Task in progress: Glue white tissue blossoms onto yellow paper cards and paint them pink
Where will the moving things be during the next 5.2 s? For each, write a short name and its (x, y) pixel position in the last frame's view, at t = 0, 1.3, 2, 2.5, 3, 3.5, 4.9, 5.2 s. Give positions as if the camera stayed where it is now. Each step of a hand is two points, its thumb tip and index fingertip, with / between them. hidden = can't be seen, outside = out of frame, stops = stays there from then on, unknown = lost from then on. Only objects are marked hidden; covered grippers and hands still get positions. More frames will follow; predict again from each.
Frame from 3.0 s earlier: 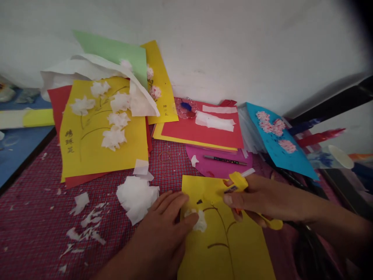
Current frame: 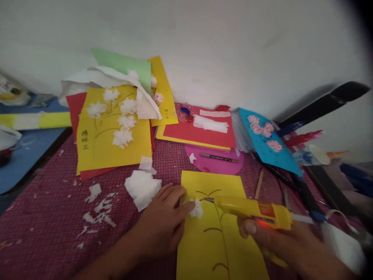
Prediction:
small white tissue petal: (192, 158) hidden (195, 173) (196, 195) hidden hidden hidden hidden
left hand: (180, 220)/(196, 205) (193, 156)/(191, 160) (199, 177)/(192, 173) (194, 197)/(195, 195) (191, 200)/(193, 199) (187, 198)/(191, 201) (185, 199)/(192, 200) (186, 198)/(195, 192)

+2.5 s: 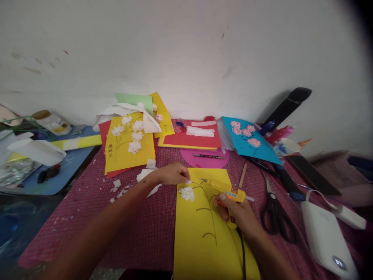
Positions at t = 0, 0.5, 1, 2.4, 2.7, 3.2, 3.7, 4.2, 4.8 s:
left hand: (187, 183)/(188, 183) (185, 186)/(187, 187) (182, 185)/(186, 188) (181, 186)/(187, 188) (181, 184)/(188, 181) (186, 185)/(182, 190) (183, 182)/(188, 182) (187, 185)/(185, 189) (184, 196)/(189, 185)

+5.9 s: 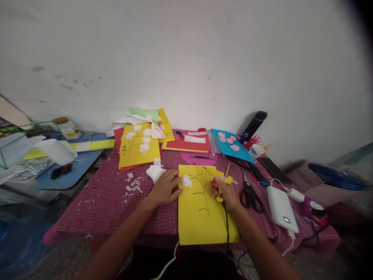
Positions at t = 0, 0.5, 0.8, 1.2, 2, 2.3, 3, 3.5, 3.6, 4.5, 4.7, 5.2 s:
left hand: (180, 190)/(183, 179) (169, 175)/(173, 173) (176, 186)/(184, 180) (177, 186)/(184, 180) (178, 186)/(183, 183) (177, 186)/(183, 182) (189, 192)/(190, 174) (190, 187)/(191, 174) (190, 186)/(191, 174) (193, 182)/(192, 174) (192, 181)/(192, 174) (193, 186)/(191, 174)

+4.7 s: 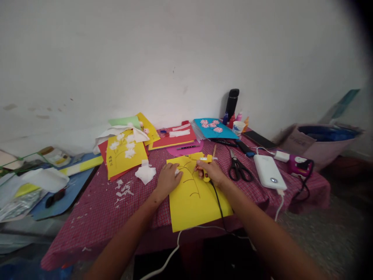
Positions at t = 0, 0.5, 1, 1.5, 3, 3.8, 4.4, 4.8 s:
left hand: (180, 172)/(179, 165) (181, 176)/(178, 165) (180, 186)/(180, 172) (179, 186)/(178, 172) (161, 177)/(166, 177) (145, 172)/(149, 169) (145, 181)/(145, 177) (142, 180)/(145, 175)

